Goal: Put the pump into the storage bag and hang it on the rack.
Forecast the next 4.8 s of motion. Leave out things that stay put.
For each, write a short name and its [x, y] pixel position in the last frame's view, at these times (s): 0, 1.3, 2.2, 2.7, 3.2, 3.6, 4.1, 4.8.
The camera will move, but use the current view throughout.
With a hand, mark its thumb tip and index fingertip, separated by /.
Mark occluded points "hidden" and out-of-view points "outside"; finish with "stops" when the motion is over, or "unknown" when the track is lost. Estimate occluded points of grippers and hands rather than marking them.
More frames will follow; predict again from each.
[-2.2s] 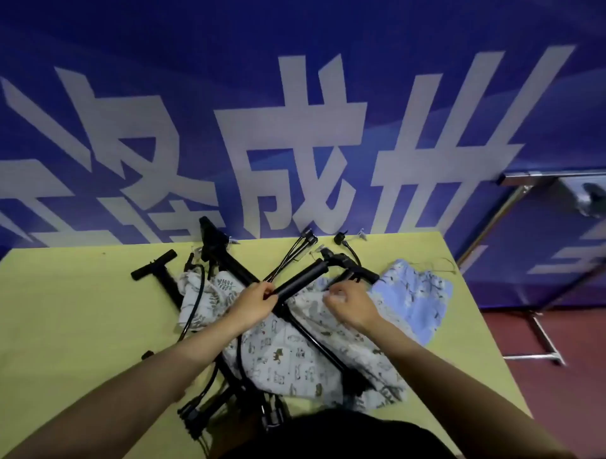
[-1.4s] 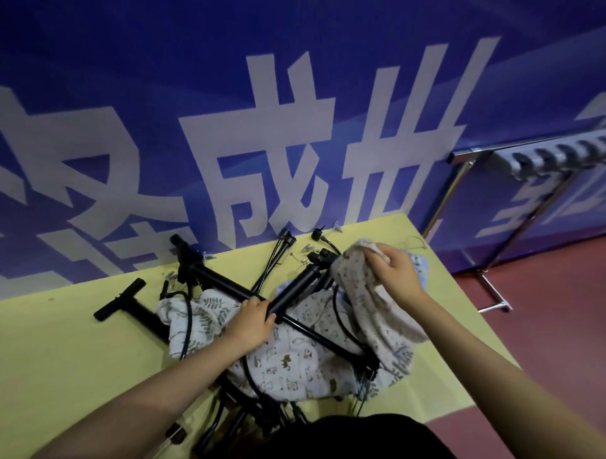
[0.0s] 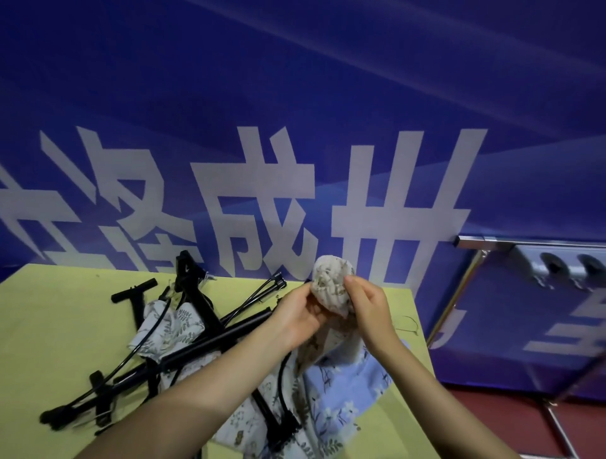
white animal-print drawstring bag: [331, 303] [289, 331] [301, 340] [304, 331] [303, 328] [302, 325] [300, 327] [293, 349]
left hand: [323, 286]/[337, 285] [277, 277]/[290, 288] [276, 276]/[282, 291] [272, 275]/[280, 287] [273, 282]/[280, 287] [268, 282]/[272, 295] [266, 290]/[275, 283] [272, 316]/[268, 333]
right hand: [345, 274]/[340, 295] [302, 301]/[316, 278] [303, 311]/[311, 310] [348, 305]/[353, 312] [355, 293]/[357, 298] [338, 301]/[321, 282] [337, 309]/[336, 321] [325, 315]/[315, 317]

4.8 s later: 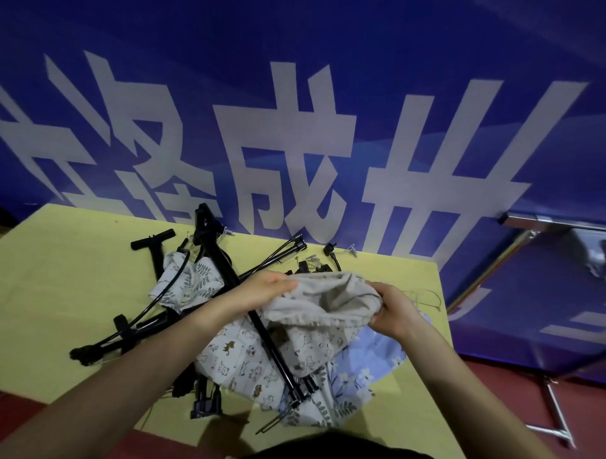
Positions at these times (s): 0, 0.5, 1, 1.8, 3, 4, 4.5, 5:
white animal-print drawstring bag: [317, 317] [286, 310] [269, 302] [269, 306] [256, 322] [283, 338] [298, 341] [339, 354]
left hand: [298, 282]/[292, 299] [268, 258]/[279, 268] [243, 233]/[248, 240] [248, 237]/[250, 242] [240, 282]/[251, 281] [258, 297]/[268, 300] [271, 294]/[273, 308] [314, 299]/[321, 297]
right hand: [353, 286]/[341, 287] [335, 279]/[330, 286] [295, 255]/[300, 261] [297, 264]/[302, 265] [270, 318]/[273, 330] [322, 321]/[325, 297] [333, 303]/[323, 310] [390, 304]/[385, 296]

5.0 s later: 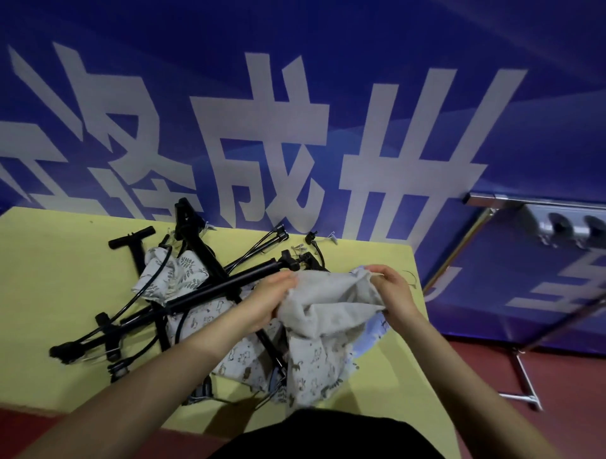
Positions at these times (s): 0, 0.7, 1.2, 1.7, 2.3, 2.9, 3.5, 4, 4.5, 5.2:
black hand pump with hose: [201, 296] [219, 289] [198, 293] [202, 295] [215, 293] [219, 288] [212, 240] [222, 234] [238, 245] [250, 246]
white animal-print drawstring bag: [324, 329] [316, 340] stops
left hand: [297, 278]/[304, 277] [202, 279]/[207, 276] [156, 295]/[159, 294] [86, 305]/[78, 301] [103, 299]/[108, 307] [69, 305]/[68, 304] [108, 236]/[70, 224] [111, 221]/[115, 210] [161, 239]/[162, 241] [172, 232]/[182, 243]
right hand: [368, 279]/[364, 272] [304, 258]/[308, 254] [278, 269]/[278, 279] [282, 268]/[285, 270] [292, 270]/[297, 267] [291, 261]/[296, 278] [282, 224]/[285, 240] [294, 223]/[295, 238] [306, 232]/[314, 249] [316, 232]/[324, 249]

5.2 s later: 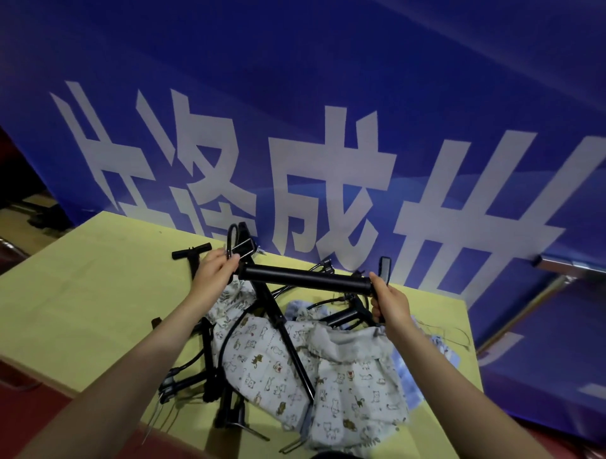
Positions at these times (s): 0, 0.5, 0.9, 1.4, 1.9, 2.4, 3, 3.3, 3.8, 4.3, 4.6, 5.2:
black hand pump with hose: [303, 278] [294, 272] [293, 281] [297, 289] [294, 307] [296, 317] [286, 318] [291, 336] [287, 316] [287, 307] [284, 305] [317, 319]
left hand: [237, 256]/[243, 267] [229, 253]/[234, 258] [213, 260]/[219, 263] [234, 269]/[248, 268] [300, 287]/[295, 318] [301, 310]/[303, 318] [288, 316]/[291, 322] [296, 336]/[299, 327] [290, 291]/[301, 318] [300, 284]/[305, 304] [296, 288]/[301, 287] [329, 303]/[335, 309]
right hand: [370, 274]/[377, 294] [363, 268]/[366, 288] [363, 271]/[364, 293] [379, 280]/[379, 303] [373, 274]/[374, 296] [378, 309]/[363, 318] [356, 278]/[346, 281] [349, 255]/[338, 257] [364, 252]/[353, 256] [378, 253]/[368, 258] [386, 251]/[369, 250] [370, 258]/[370, 260]

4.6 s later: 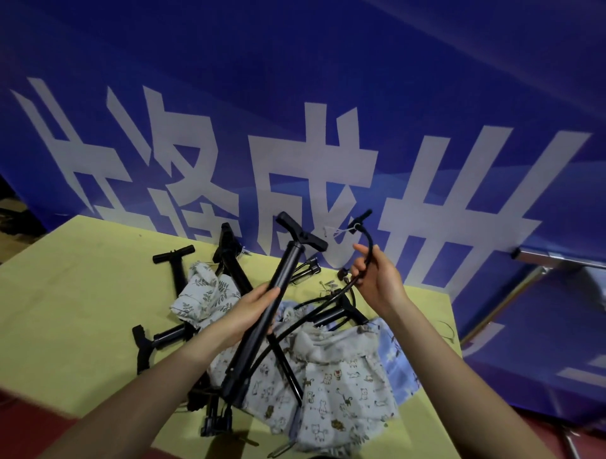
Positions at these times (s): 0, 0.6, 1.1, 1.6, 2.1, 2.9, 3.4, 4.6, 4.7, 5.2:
black hand pump with hose: [268, 308] [302, 321] [307, 330] [305, 346] [308, 342] [325, 349] [350, 333] [390, 310] [390, 309] [403, 296]
left hand: [281, 290]/[286, 287] [314, 303]/[320, 309] [328, 317]/[333, 323] [321, 318]/[326, 338] [333, 319]/[342, 323] [343, 300]/[347, 322] [307, 315]/[310, 330] [353, 314]/[356, 320] [353, 309]/[358, 313] [315, 331]/[300, 338]
right hand: [370, 249]/[353, 248] [354, 257]/[354, 258] [366, 269]/[370, 278] [362, 283]/[365, 305] [382, 296]/[380, 322] [360, 299]/[353, 316] [380, 300]/[370, 312] [369, 317]/[368, 312] [375, 316]/[374, 312] [379, 302]/[386, 297]

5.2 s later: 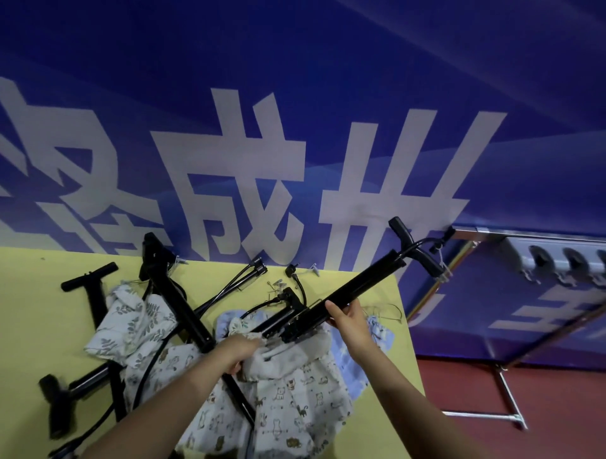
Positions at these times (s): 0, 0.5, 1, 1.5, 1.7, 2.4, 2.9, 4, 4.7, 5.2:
black hand pump with hose: [348, 292] [344, 281] [336, 277] [270, 316] [262, 325] [254, 323] [260, 317] [278, 323] [275, 313] [253, 308]
white animal-print drawstring bag: [295, 393] [292, 386] [272, 394] [293, 429] [289, 438] [272, 408] [280, 373] [276, 374] [277, 373] [266, 366]
left hand: [263, 341]/[249, 351] [283, 310]/[288, 312] [285, 283]/[293, 291] [248, 270]/[273, 281] [237, 272]/[272, 292] [237, 268]/[255, 286] [277, 316]/[276, 305] [220, 309]/[228, 316] [219, 274]/[238, 274] [226, 278]/[242, 270]
right hand: [325, 303]/[333, 295] [318, 299]/[322, 291] [305, 315]/[307, 300] [279, 351]/[277, 315] [276, 357]/[272, 324] [290, 343]/[306, 358] [319, 291]/[305, 301] [303, 275]/[297, 283] [299, 276]/[295, 283] [287, 295]/[286, 266]

